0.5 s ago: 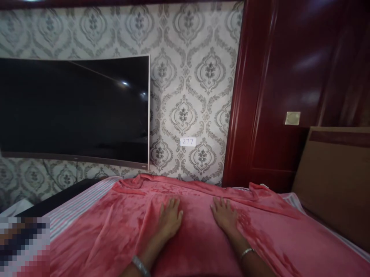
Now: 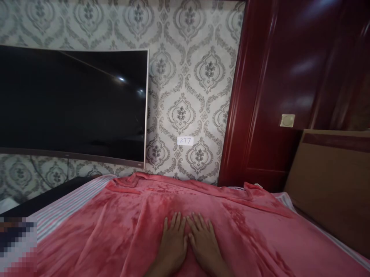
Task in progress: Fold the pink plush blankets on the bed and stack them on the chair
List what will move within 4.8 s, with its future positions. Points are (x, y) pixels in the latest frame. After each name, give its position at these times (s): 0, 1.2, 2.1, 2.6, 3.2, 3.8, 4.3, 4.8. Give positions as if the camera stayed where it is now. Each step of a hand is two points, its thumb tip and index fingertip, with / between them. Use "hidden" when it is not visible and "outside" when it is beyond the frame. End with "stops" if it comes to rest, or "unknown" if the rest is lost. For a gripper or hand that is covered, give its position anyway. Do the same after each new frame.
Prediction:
folded pink plush blanket: (188, 231) (188, 231) (189, 229) (188, 228) (190, 232) (196, 226) (192, 236) (190, 242)
left hand: (184, 237)/(186, 218) outside/(158, 244) outside/(142, 250) (133, 260)/(142, 236) (131, 265)/(141, 245) (148, 169)/(146, 167) (161, 187)/(158, 188) (175, 208)/(173, 198)
right hand: (193, 236)/(188, 219) (228, 258)/(224, 236) outside/(232, 246) (248, 266)/(238, 236) (252, 268)/(238, 241) (250, 183)/(251, 176) (227, 195)/(229, 197) (206, 212)/(207, 204)

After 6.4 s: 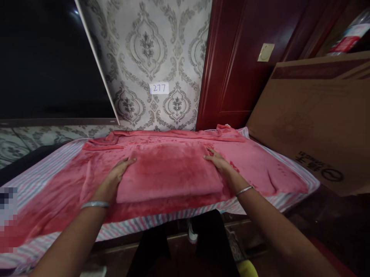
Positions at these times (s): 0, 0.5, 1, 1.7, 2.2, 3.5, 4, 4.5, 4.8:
folded pink plush blanket: (171, 171) (180, 170) (180, 175) (179, 188) (177, 179) (222, 165) hidden hidden hidden
right hand: (204, 156)/(204, 147) (209, 142)/(208, 137) (211, 187)/(202, 200) (207, 189)/(202, 187) (208, 187)/(199, 185) (277, 185)/(257, 176) unknown

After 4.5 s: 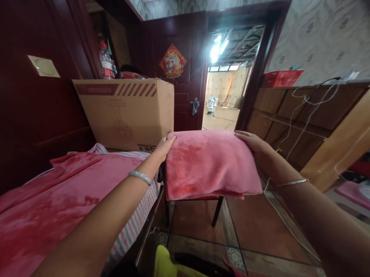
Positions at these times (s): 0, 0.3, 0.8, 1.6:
left hand: (179, 136)/(178, 138) (178, 136)/(175, 133) (177, 136)/(173, 133) (176, 163)/(181, 144)
right hand: (231, 134)/(231, 132) (231, 133)/(230, 131) (233, 135)/(233, 131) (205, 143)/(204, 133)

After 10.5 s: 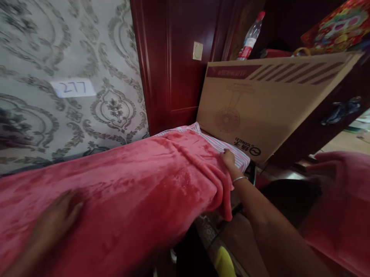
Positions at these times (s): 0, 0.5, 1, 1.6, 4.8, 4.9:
large pink plush blanket: (110, 196) (131, 184) (136, 185) stops
left hand: (78, 200)/(79, 198) (118, 179)/(116, 175) (116, 183)/(118, 178) (118, 185)/(117, 176) (121, 176)/(117, 172) (121, 176)/(117, 172)
right hand: (220, 153)/(222, 150) (223, 144)/(222, 144) (185, 135)/(182, 129) (184, 126)/(183, 126) (241, 155)/(243, 156) (240, 157)/(243, 158)

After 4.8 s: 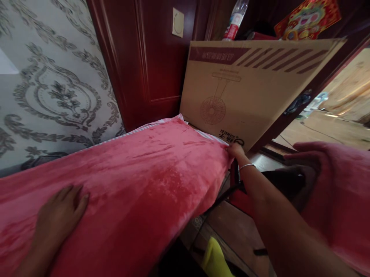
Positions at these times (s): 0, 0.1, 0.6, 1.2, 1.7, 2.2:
large pink plush blanket: (110, 200) (108, 200) (98, 234) (98, 234) (102, 211) (117, 196)
left hand: (86, 194)/(80, 187) (85, 195)/(79, 188) (86, 199)/(84, 188) (85, 203)/(83, 191) (63, 180)/(73, 176) (64, 159)/(65, 159)
right hand: (227, 149)/(228, 149) (226, 151)/(228, 151) (193, 157)/(193, 150) (176, 151)/(176, 150) (149, 135)/(147, 133) (150, 126)/(150, 128)

